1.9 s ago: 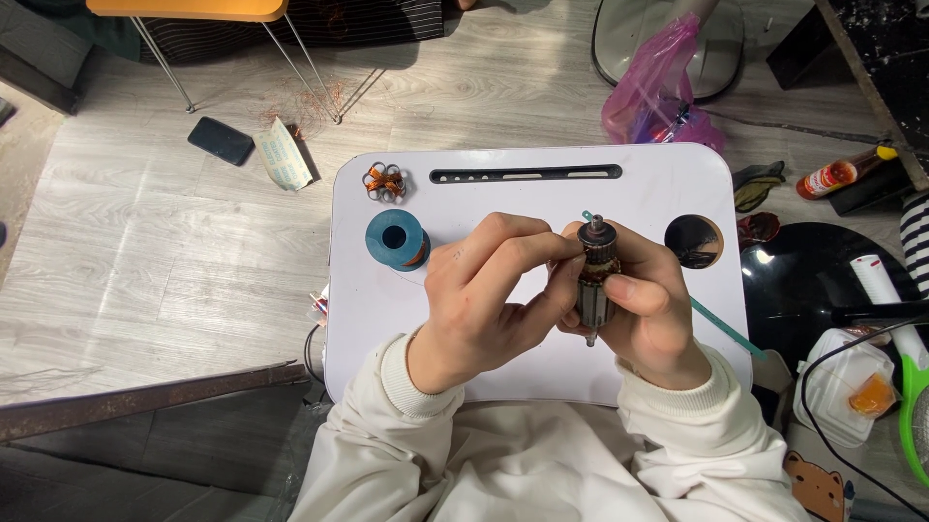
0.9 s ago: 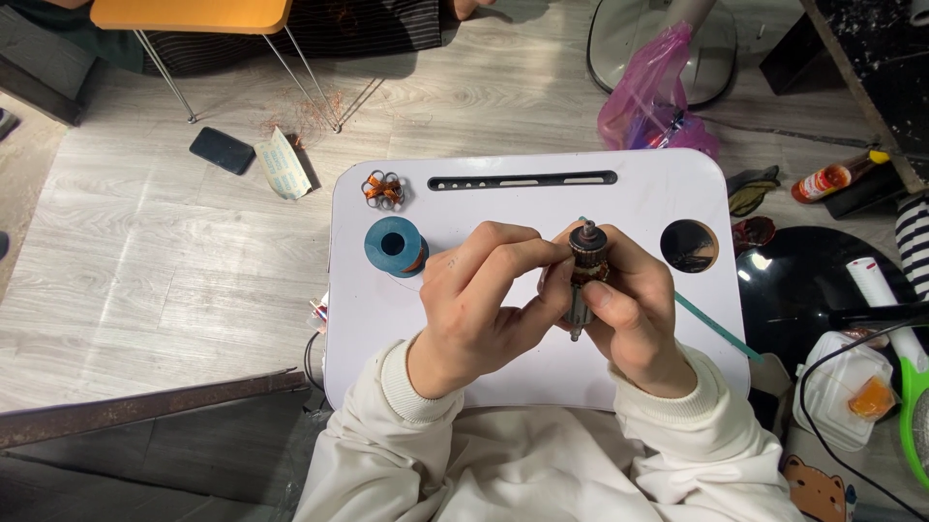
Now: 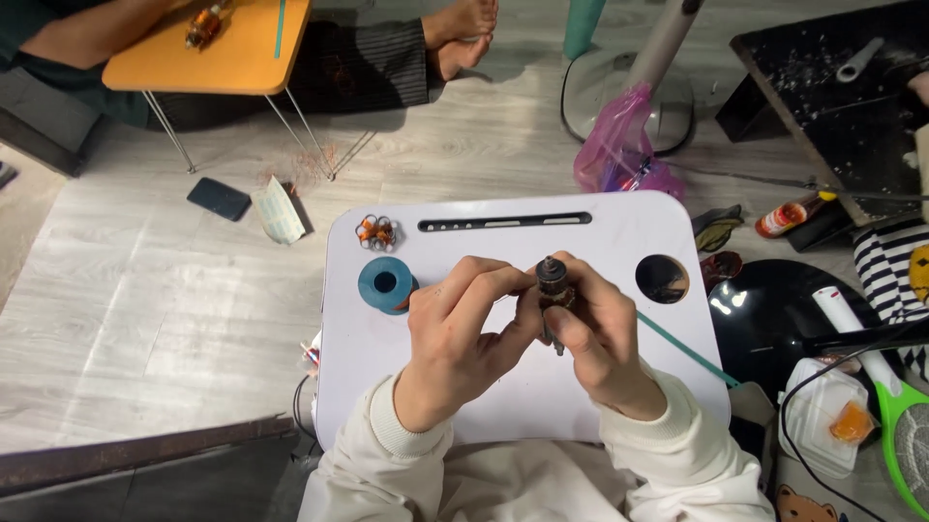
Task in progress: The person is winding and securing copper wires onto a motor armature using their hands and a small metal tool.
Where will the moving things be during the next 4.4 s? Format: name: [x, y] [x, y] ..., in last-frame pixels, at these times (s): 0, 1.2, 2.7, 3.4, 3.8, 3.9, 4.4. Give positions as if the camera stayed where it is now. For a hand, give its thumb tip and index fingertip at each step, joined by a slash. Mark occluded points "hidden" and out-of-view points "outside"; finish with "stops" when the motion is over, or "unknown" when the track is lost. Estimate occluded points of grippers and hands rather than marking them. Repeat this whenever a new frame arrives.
right hand: [550, 306]/[526, 294] [559, 309]/[533, 288] [552, 310]/[539, 282] [545, 310]/[531, 281] [550, 304]/[534, 288] [551, 304]/[536, 289] [569, 308]/[544, 284]

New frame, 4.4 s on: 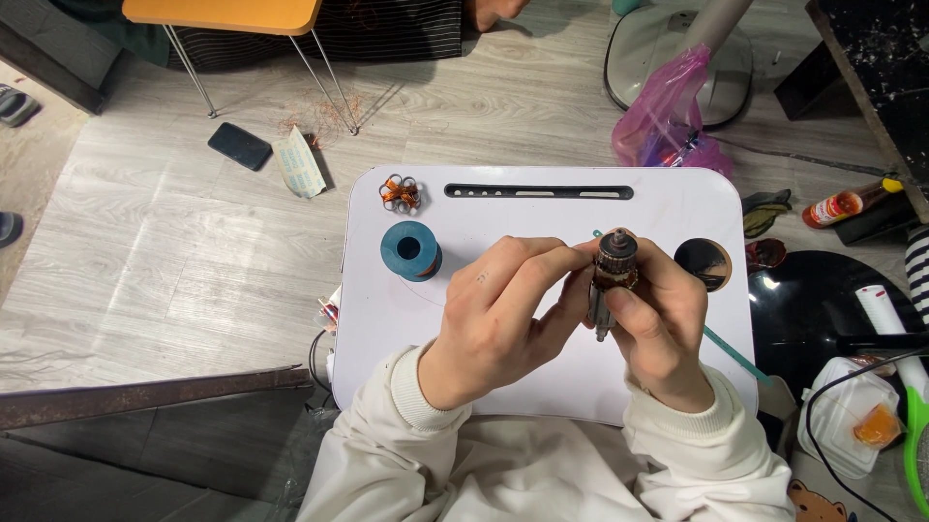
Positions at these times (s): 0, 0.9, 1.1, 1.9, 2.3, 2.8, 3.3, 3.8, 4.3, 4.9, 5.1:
motor armature with copper windings: [613, 274] [605, 276] [607, 276] [609, 280] [612, 282] [615, 283] [629, 286] [626, 286] [617, 286] [630, 271] [615, 280]
thin copper wire strand: [594, 262] [593, 267] [596, 267] [595, 273] [596, 274] [601, 276] [616, 291] [618, 293] hidden hidden hidden
left hand: [578, 250]/[592, 254] [575, 248]/[589, 259] [574, 249]/[589, 260] [578, 256]/[593, 265] [574, 255]/[593, 265] [581, 258]/[597, 269] [597, 277]/[613, 286] [599, 281]/[614, 290] [593, 288]/[593, 268] [611, 273]/[612, 257] [602, 269]/[600, 256]
right hand: [616, 290]/[589, 260] [602, 288]/[575, 258] [605, 289]/[577, 260] [609, 289]/[582, 266] [613, 288]/[584, 269] [615, 285]/[585, 273] [609, 291]/[584, 289] [613, 294]/[587, 295] [618, 273]/[590, 273] [627, 266]/[599, 264] [613, 274]/[589, 271]

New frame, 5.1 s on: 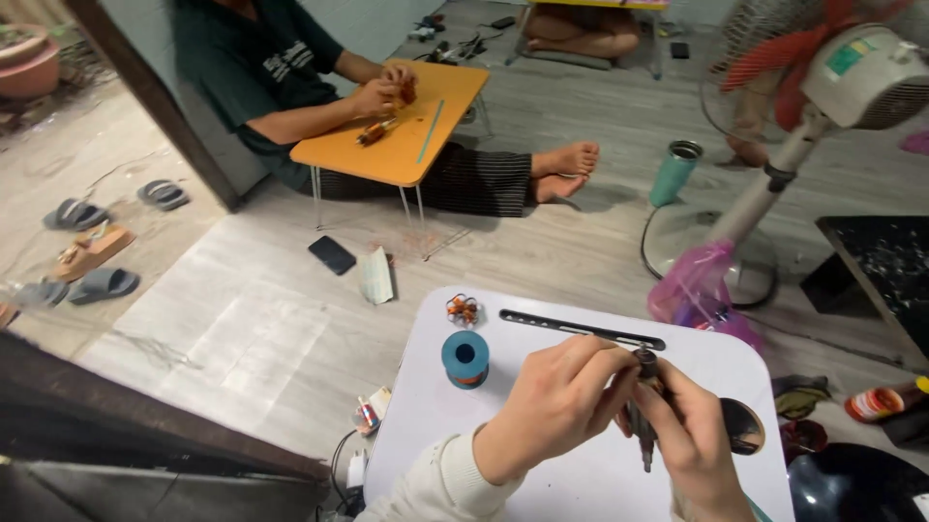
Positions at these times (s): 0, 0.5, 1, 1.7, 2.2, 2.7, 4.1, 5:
motor armature with copper windings: [644, 400] [642, 402] [669, 376] [700, 395] [696, 390] [725, 394] [706, 408] [647, 408]
left hand: [634, 375]/[632, 361] [628, 371]/[633, 355] [613, 367]/[624, 359] [645, 386]/[649, 377] [636, 383]/[639, 372] [638, 369]/[644, 376] [634, 367]/[649, 377] [621, 366]/[630, 375]
right hand: [643, 394]/[621, 389] [632, 386]/[617, 388] [639, 388]/[626, 352] [663, 390]/[651, 384] [658, 387]/[655, 385] [673, 385]/[668, 386] [655, 385]/[649, 391] [651, 408]/[647, 368]

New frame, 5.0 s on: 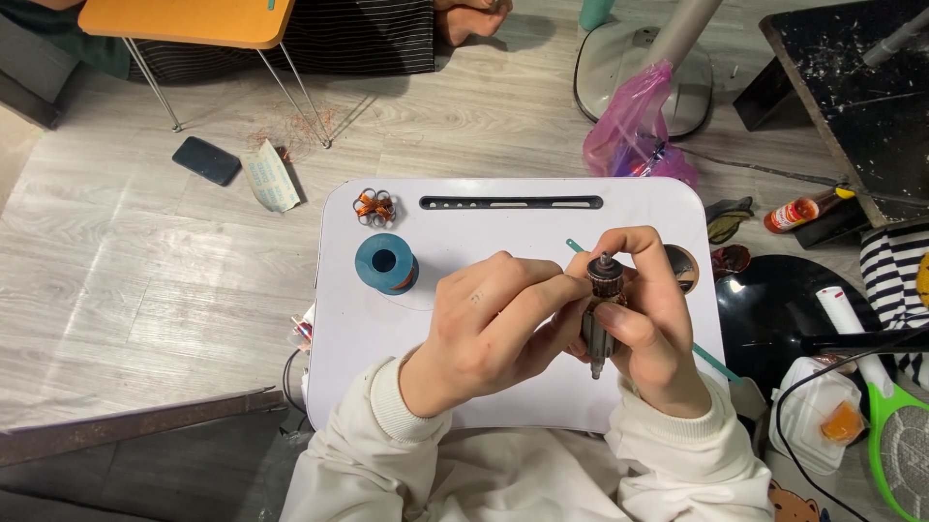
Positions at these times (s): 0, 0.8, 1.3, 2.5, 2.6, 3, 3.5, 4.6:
motor armature with copper windings: [601, 307] [598, 301] [598, 298] [606, 295] [609, 293] [620, 294] [618, 298] [617, 302]
thin copper wire strand: [591, 291] [587, 288] [586, 285] [599, 292] [603, 293] [617, 295] [614, 301] [615, 306]
left hand: [569, 271]/[581, 285] [553, 269]/[577, 282] [553, 265]/[576, 279] [580, 274]/[589, 285] [584, 276]/[595, 284] [594, 288]/[614, 286] [591, 283]/[607, 292] [584, 285]/[607, 298]
right hand: [606, 309]/[598, 259] [591, 305]/[599, 254] [587, 303]/[604, 254] [604, 297]/[610, 263] [605, 294]/[614, 267] [618, 297]/[630, 274] [621, 305]/[631, 284] [612, 312]/[616, 290]

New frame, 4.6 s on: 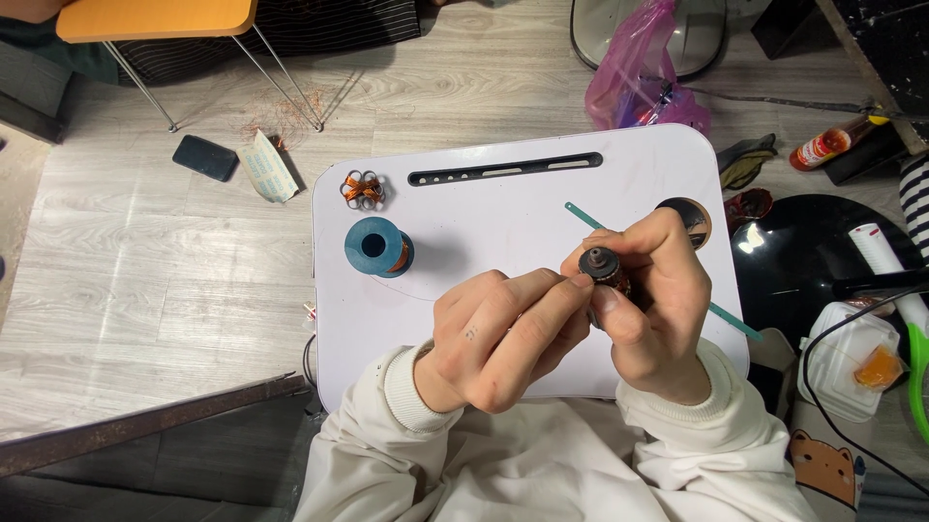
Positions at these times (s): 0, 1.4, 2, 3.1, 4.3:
motor armature with copper windings: [602, 276] [612, 292] [618, 302] [604, 315] [577, 262]
thin copper wire strand: [591, 286] [589, 288] [586, 291] [557, 290] [562, 270]
left hand: [556, 264]/[582, 278] [576, 278]/[580, 278] [575, 289]/[578, 290] [537, 290]/[539, 277] [555, 273]/[553, 264]
right hand: [597, 288]/[602, 262] [614, 295]/[607, 270] [625, 309]/[605, 273] [581, 320]/[594, 293] [539, 271]/[586, 246]

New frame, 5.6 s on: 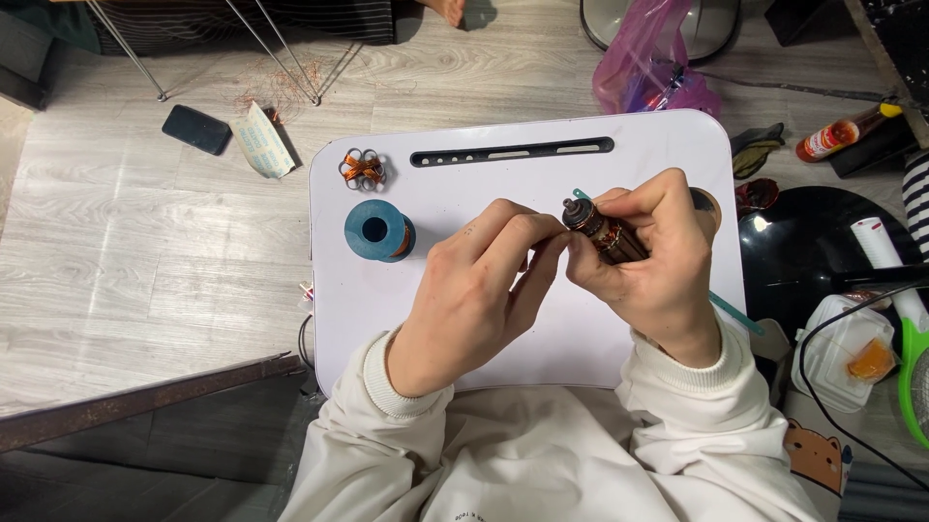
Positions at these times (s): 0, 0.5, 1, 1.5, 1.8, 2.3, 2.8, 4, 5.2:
motor armature with copper windings: [605, 235] [599, 233] [591, 238] [593, 245] [594, 242] [595, 243] [599, 247] [582, 247] [554, 226]
thin copper wire strand: [568, 232] [567, 233] [565, 227] [566, 219] [565, 212] [569, 209] [571, 206] hidden hidden
left hand: [558, 247]/[560, 235] [555, 251]/[560, 239] [555, 238]/[552, 232] [558, 231]/[552, 227] [558, 224]/[552, 221] [560, 223]/[553, 214] [563, 214]/[571, 201] [547, 245]/[572, 222] [544, 217]/[557, 193]
right hand: [564, 236]/[616, 211] [579, 239]/[618, 215] [586, 235]/[615, 207] [597, 228]/[610, 196] [603, 217]/[605, 192] [607, 216]/[602, 190] [607, 198]/[599, 188] [585, 206]/[548, 205] [544, 250]/[558, 183]

